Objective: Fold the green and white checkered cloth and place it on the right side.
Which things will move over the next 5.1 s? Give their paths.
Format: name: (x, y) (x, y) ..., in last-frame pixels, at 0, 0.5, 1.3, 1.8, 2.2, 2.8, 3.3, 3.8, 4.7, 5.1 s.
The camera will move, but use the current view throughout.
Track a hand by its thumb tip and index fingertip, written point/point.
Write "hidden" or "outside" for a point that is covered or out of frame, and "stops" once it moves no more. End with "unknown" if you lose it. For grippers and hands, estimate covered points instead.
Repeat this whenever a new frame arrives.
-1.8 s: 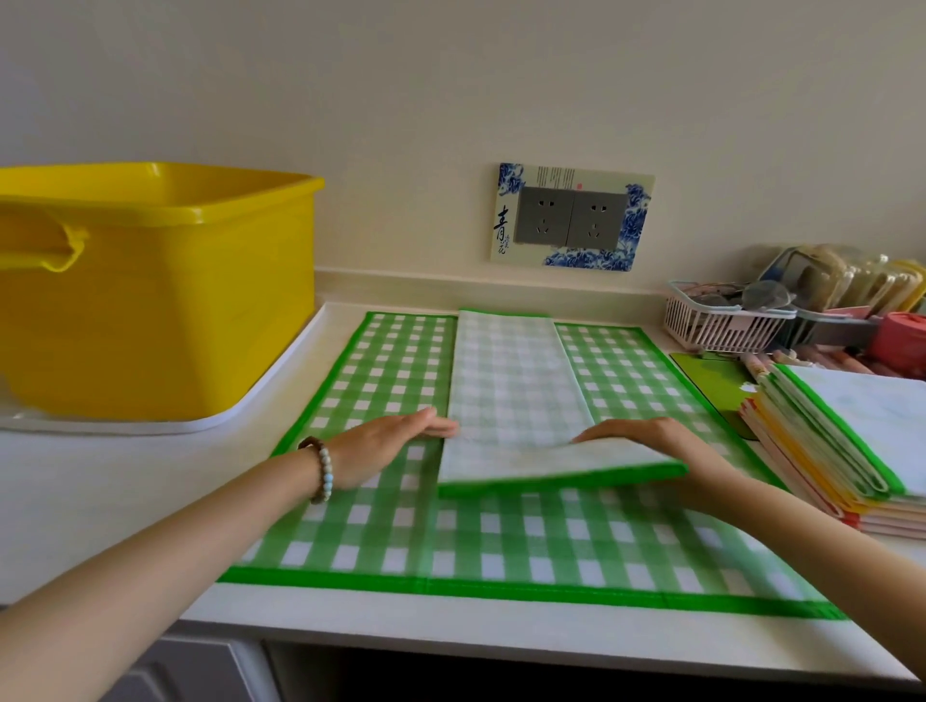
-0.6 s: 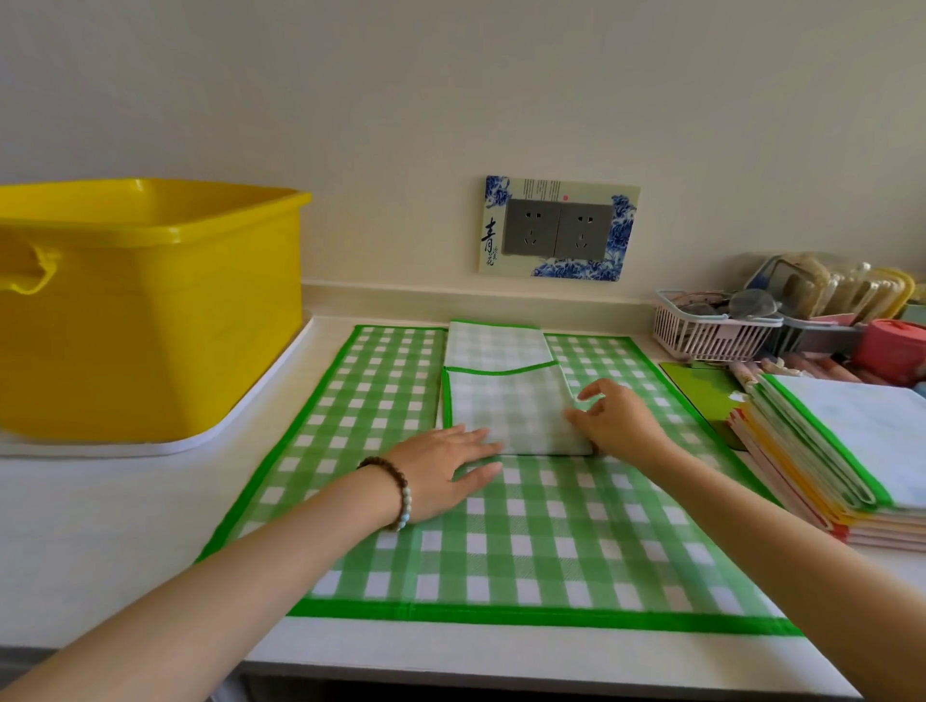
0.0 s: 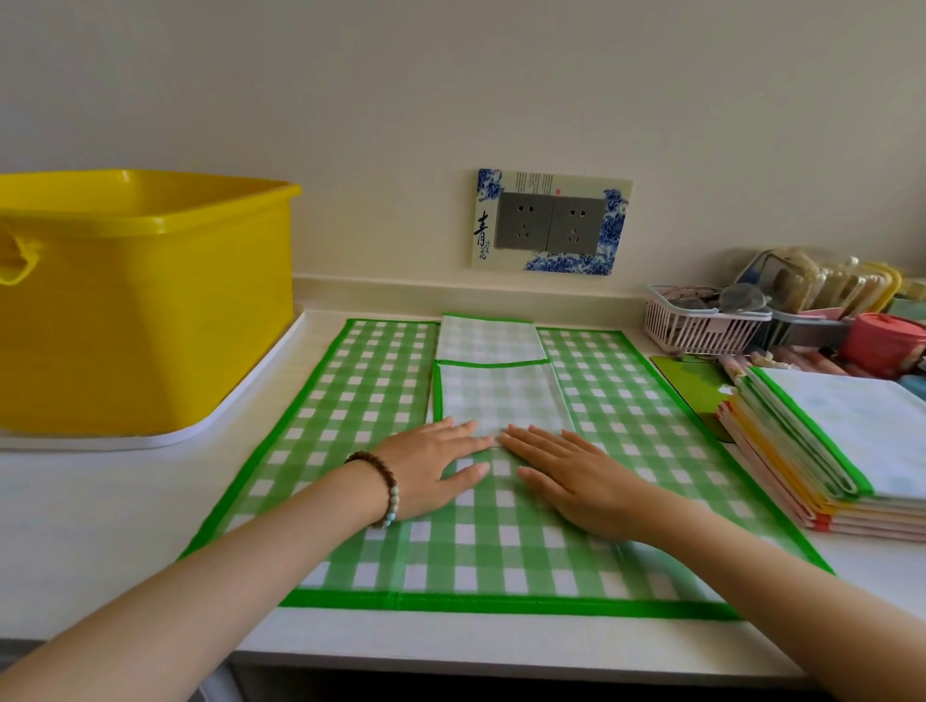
green and white checkered cloth: (496, 388) (499, 392) (503, 398) (517, 458) (514, 478) (516, 375) (507, 406) (504, 406) (500, 410) (489, 417)
left hand: (489, 466)/(499, 433) (495, 489)/(497, 434) (482, 475)/(491, 432) (408, 481)/(510, 450) (432, 489)/(501, 465) (457, 424)/(444, 431) (457, 416)/(424, 381) (465, 406)/(454, 377) (472, 372)/(463, 352) (465, 382)/(460, 359)
right hand: (518, 470)/(497, 432) (579, 476)/(552, 437) (575, 450)/(548, 433) (611, 543)/(574, 474) (577, 515)/(540, 464) (566, 414)/(570, 426) (551, 416)/(572, 411) (534, 394)/(545, 367) (506, 409)/(533, 377) (491, 375)/(493, 352)

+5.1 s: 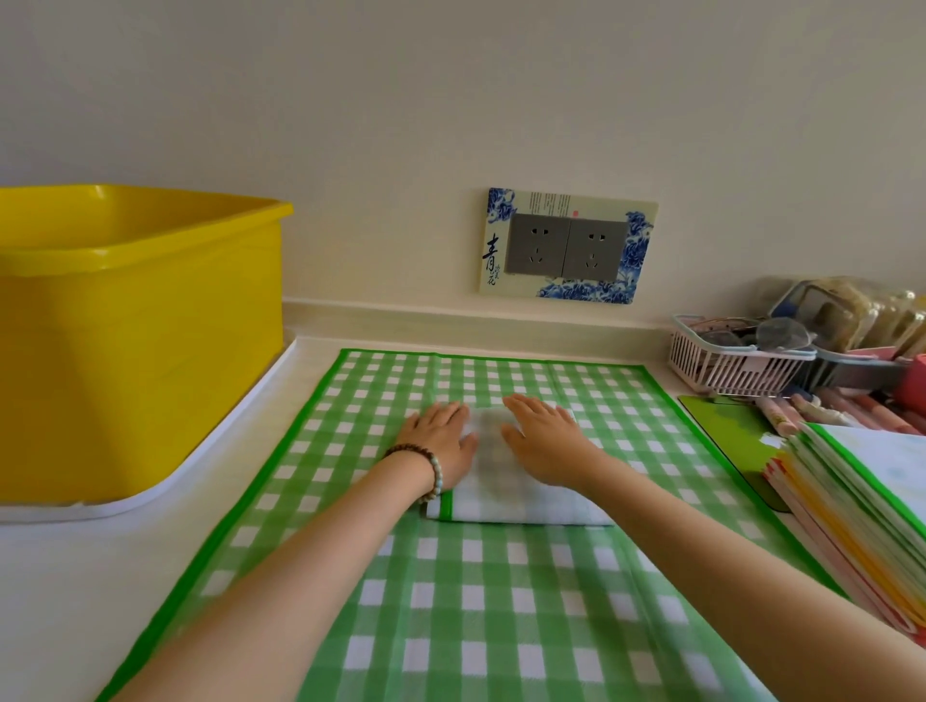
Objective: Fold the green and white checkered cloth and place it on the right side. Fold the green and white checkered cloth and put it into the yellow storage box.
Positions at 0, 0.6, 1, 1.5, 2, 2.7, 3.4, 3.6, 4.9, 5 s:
green and white checkered cloth: (499, 470) (502, 471) (517, 467) (523, 465) (526, 449) (808, 367) outside outside outside outside
left hand: (473, 429)/(466, 400) (473, 429)/(466, 398) (475, 428)/(466, 398) (484, 419)/(466, 398) (489, 416)/(467, 395) (713, 329)/(713, 341) (887, 481)/(869, 471) (883, 483)/(847, 468) outside/(537, 623) outside/(528, 647)
right hand: (503, 423)/(505, 393) (505, 427)/(524, 399) (544, 427)/(565, 398) (582, 440)/(582, 450) (545, 431)/(556, 433) (870, 343)/(847, 334) outside outside outside/(568, 613) outside/(551, 669)

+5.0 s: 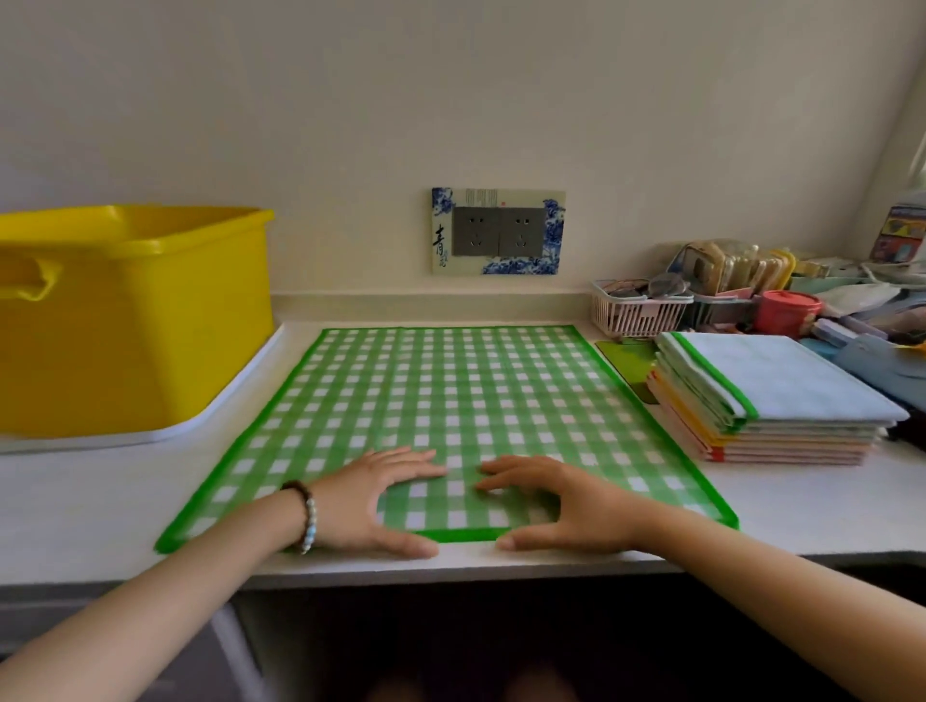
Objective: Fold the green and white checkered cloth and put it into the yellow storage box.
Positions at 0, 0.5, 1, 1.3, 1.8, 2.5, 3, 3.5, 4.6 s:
left hand: (436, 555)/(457, 471) (435, 476)/(430, 486) (427, 361)/(413, 349) (438, 356)/(432, 317) (442, 426)/(435, 392) (440, 425)/(434, 392) (441, 418)/(435, 391) (439, 423)/(433, 391) (393, 450)/(401, 411)
right hand: (496, 539)/(471, 480) (500, 491)/(492, 480) (491, 346)/(499, 349) (486, 351)/(494, 354) (477, 372)/(484, 373) (494, 400)/(494, 379) (573, 394)/(578, 376) (444, 417)/(447, 390) (446, 420)/(446, 394)

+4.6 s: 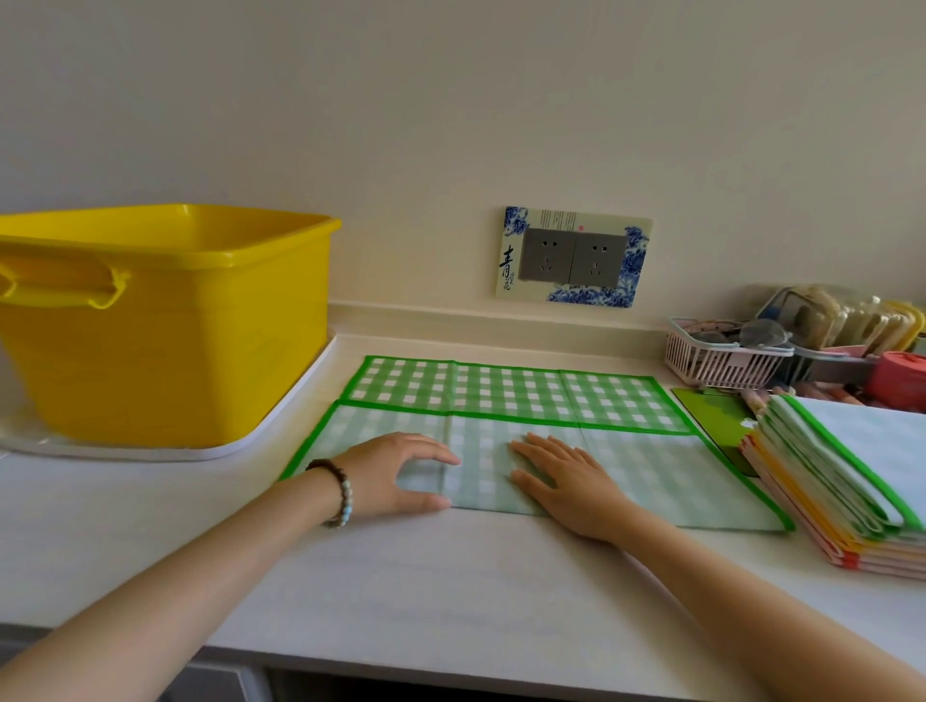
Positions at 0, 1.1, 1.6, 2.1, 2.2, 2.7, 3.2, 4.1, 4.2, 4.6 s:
green and white checkered cloth: (514, 440) (542, 474) (527, 433) (522, 451) (522, 449) (517, 451) (524, 449) (518, 445) stops
left hand: (455, 504)/(464, 456) (449, 445)/(396, 461) (496, 385)/(494, 351) (516, 459)/(508, 410) (512, 456)/(507, 416) (504, 461)/(494, 420) (509, 468)/(493, 422) (497, 456)/(493, 420) (498, 457)/(493, 422) (447, 463)/(438, 418)
right hand: (512, 470)/(510, 437) (627, 494)/(665, 515) (597, 394)/(598, 393) (571, 414)/(575, 413) (572, 412)/(575, 411) (524, 423)/(519, 401) (563, 444)/(566, 418) (519, 466)/(520, 430) stops

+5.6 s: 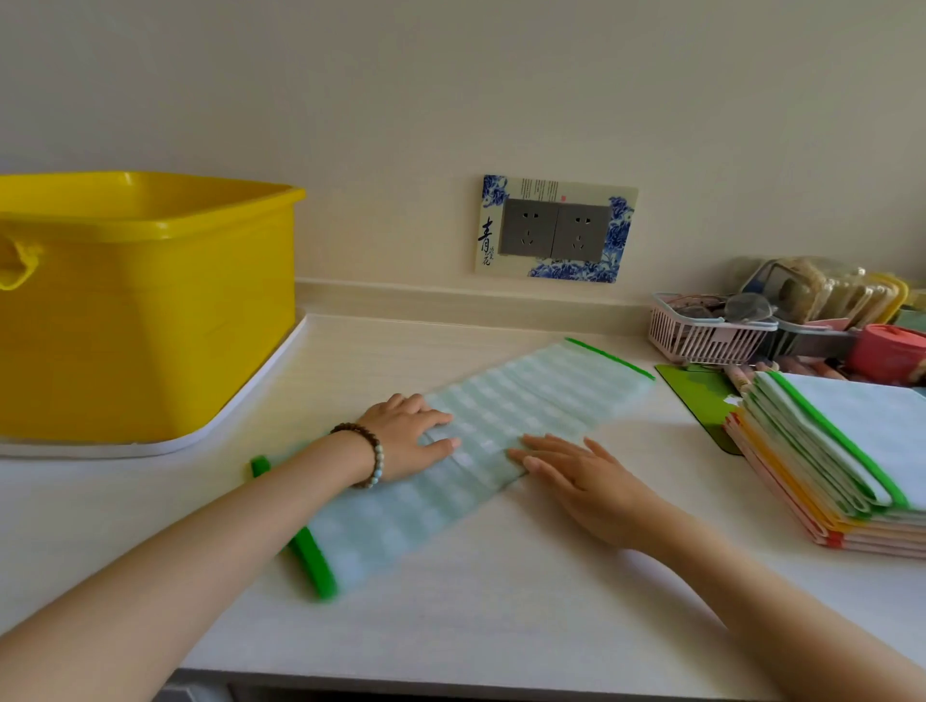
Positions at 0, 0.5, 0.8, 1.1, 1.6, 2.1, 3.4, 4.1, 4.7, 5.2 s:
green and white checkered cloth: (477, 441) (511, 448) (513, 453) (511, 455) (507, 435) (512, 391) (503, 392) (506, 392) (506, 391) (525, 450)
left hand: (456, 437)/(455, 410) (487, 470)/(487, 425) (452, 521)/(457, 432) (441, 580)/(454, 455) (431, 442)/(455, 446) (455, 433)/(433, 401) (499, 479)/(502, 434) (498, 474)/(492, 431) (478, 470)/(481, 430) (415, 473)/(502, 449)
right hand: (528, 459)/(502, 446) (568, 428)/(551, 414) (605, 483)/(576, 438) (606, 489)/(564, 463) (587, 489)/(558, 461) (559, 411)/(571, 423) (540, 470)/(516, 441) (565, 457)/(548, 423) (572, 436)/(551, 425) (613, 547)/(579, 490)

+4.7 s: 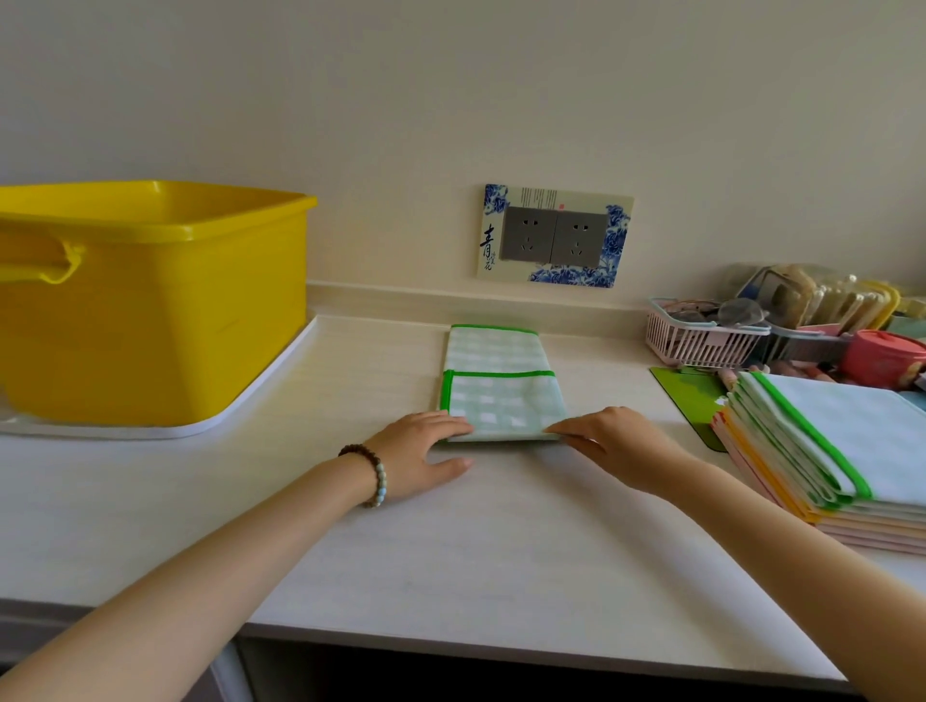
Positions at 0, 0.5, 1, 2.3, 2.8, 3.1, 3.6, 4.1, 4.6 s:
green and white checkered cloth: (499, 386) (513, 439) (506, 463) (501, 404) (488, 402) (489, 401) (500, 406) (498, 411) (492, 415)
left hand: (471, 458)/(475, 423) (411, 459)/(492, 439) (402, 484)/(483, 467) (458, 401)/(446, 368) (465, 407)/(462, 385) (468, 410)/(463, 386) (482, 375)/(479, 355) (478, 381)/(474, 360) (478, 381)/(473, 360)
right hand: (561, 430)/(542, 420) (589, 527)/(561, 476) (580, 522)/(533, 464) (544, 411)/(562, 408) (494, 386)/(493, 367) (482, 405)/(484, 381) (516, 409)/(534, 380) (504, 375)/(504, 355) (489, 380)/(501, 360)

